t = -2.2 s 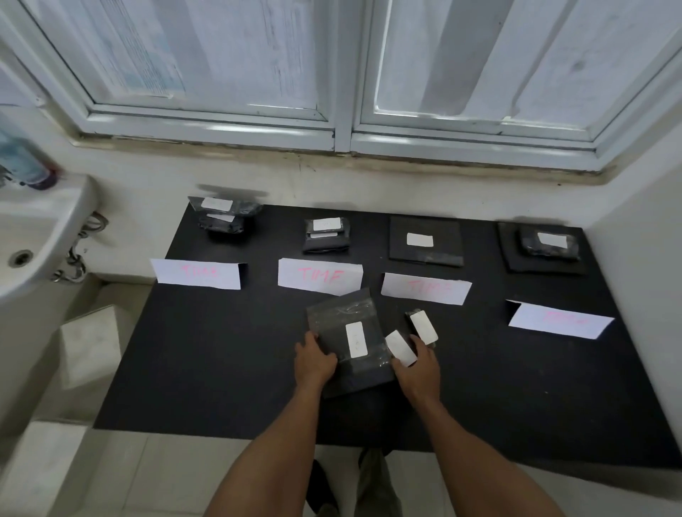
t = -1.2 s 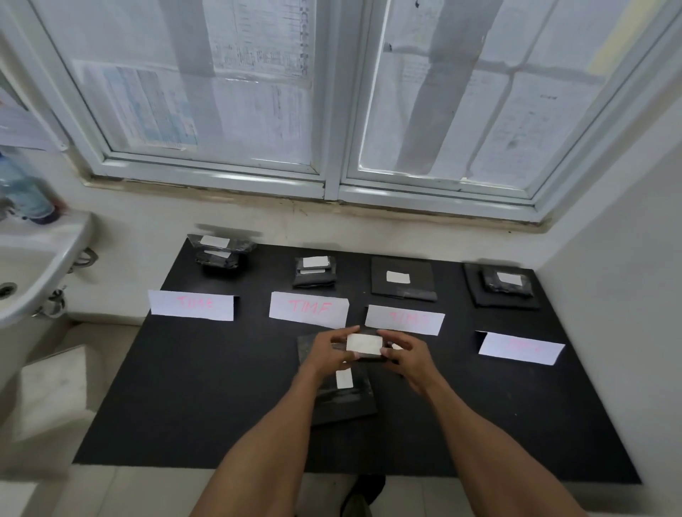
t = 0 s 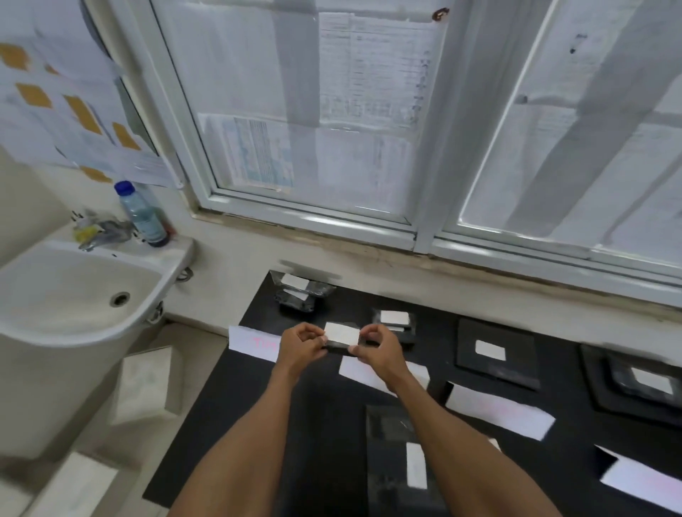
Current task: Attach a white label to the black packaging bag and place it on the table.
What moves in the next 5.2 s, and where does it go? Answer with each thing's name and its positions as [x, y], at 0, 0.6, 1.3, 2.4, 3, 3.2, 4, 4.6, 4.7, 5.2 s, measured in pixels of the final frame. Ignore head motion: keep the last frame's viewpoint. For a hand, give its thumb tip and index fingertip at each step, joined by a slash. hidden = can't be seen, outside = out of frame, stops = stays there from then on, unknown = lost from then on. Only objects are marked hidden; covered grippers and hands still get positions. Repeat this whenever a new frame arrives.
small black box-shaped package with white label: [342, 336] [299, 270] stops
small narrow black package with white label: [494, 445] [494, 445] [494, 445] hidden [488, 459] [483, 465] [475, 409] [489, 382] [491, 378] [493, 355]
left hand: [326, 341]/[324, 337] [283, 265]/[282, 262] [280, 269]/[280, 266] [372, 308]/[374, 299] [420, 461]/[424, 455] [428, 461]/[432, 434] [462, 415]/[470, 400] [478, 393]/[482, 378] [479, 389]/[483, 374] [477, 361]/[482, 349]
right hand: [349, 351]/[360, 338] [299, 278]/[310, 262] [292, 283]/[309, 264] [403, 332]/[418, 311] [493, 483]/[506, 467] [501, 493]/[500, 469] [492, 430]/[485, 408] [493, 404]/[496, 384] [494, 396]/[494, 377] [520, 373]/[513, 363]

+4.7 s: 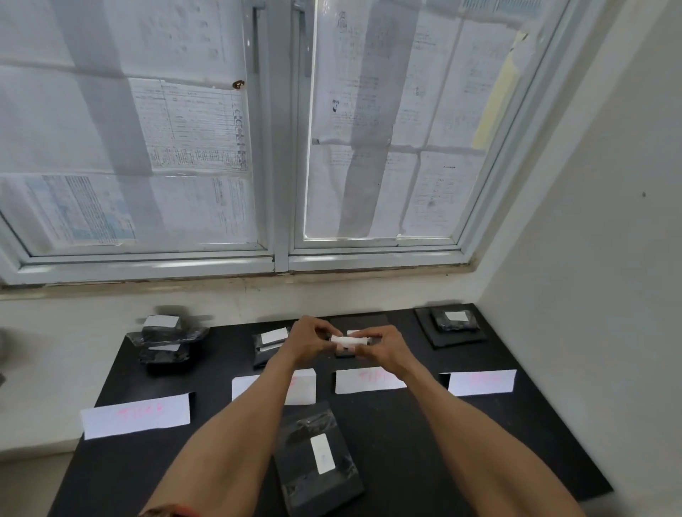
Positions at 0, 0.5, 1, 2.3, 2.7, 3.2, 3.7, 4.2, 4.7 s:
small narrow black package with white label: [350, 342] [345, 323] [348, 326] [368, 308] [379, 303] [366, 318] [363, 331] stops
left hand: [340, 351]/[341, 339] [332, 329]/[333, 319] [335, 322]/[339, 320] [358, 301]/[360, 301] [375, 305]/[375, 296] [361, 319]/[360, 314] [354, 326]/[355, 318] [354, 324]/[347, 317] [339, 323]/[335, 315]
right hand: [351, 351]/[349, 338] [361, 325]/[357, 322] [363, 320]/[360, 320] [379, 303]/[378, 304] [388, 299]/[387, 298] [382, 313]/[377, 311] [387, 324]/[385, 319] [394, 324]/[394, 320] [382, 317]/[388, 307]

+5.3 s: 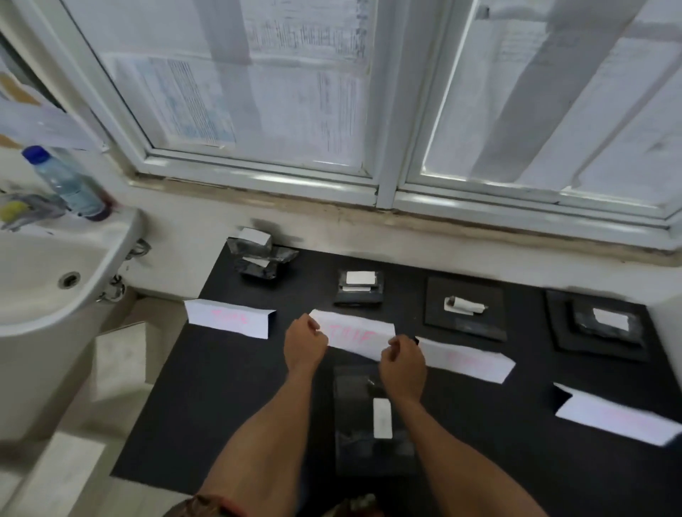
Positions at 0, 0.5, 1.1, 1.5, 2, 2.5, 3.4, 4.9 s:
large flat black bag with white label: [373, 420] [365, 424] [411, 292] [377, 265] [333, 253] [319, 263] [355, 286] [356, 283]
stack of small flat black labeled packages: [359, 287] [359, 287] [359, 287] [359, 287] [359, 287] [367, 282] [412, 262] [364, 283]
left hand: [315, 337]/[320, 332] [334, 419]/[339, 418] [375, 298]/[320, 264] [362, 312]/[363, 300] [313, 264]/[310, 255] [298, 261]/[296, 251] [341, 284]/[336, 275] [335, 265]/[330, 272]
right hand: [389, 351]/[389, 347] [382, 425]/[391, 428] [449, 333]/[441, 315] [419, 300]/[428, 291] [394, 276]/[393, 275] [358, 274]/[373, 286] [406, 254]/[430, 257] [383, 274]/[385, 294]

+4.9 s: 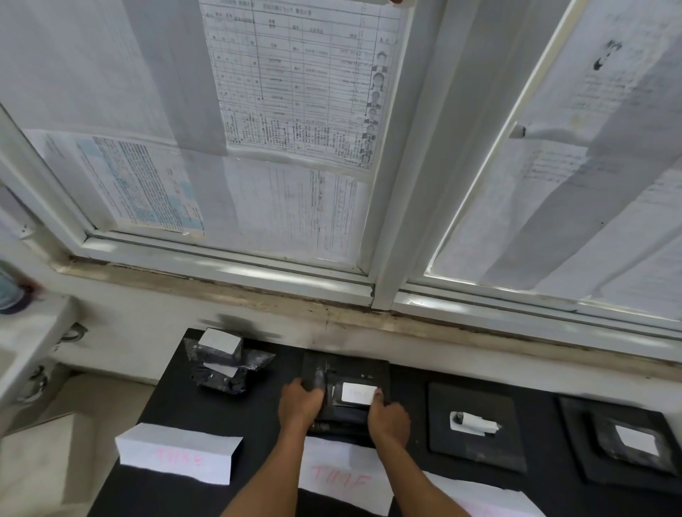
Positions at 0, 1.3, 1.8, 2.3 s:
left hand: [321, 384]/[315, 387] [182, 358]/[166, 355] [170, 329]/[193, 341] [205, 338]/[211, 342]
right hand: [380, 391]/[382, 414] [269, 373]/[280, 347] [250, 367]/[263, 355] [268, 366]/[292, 343]

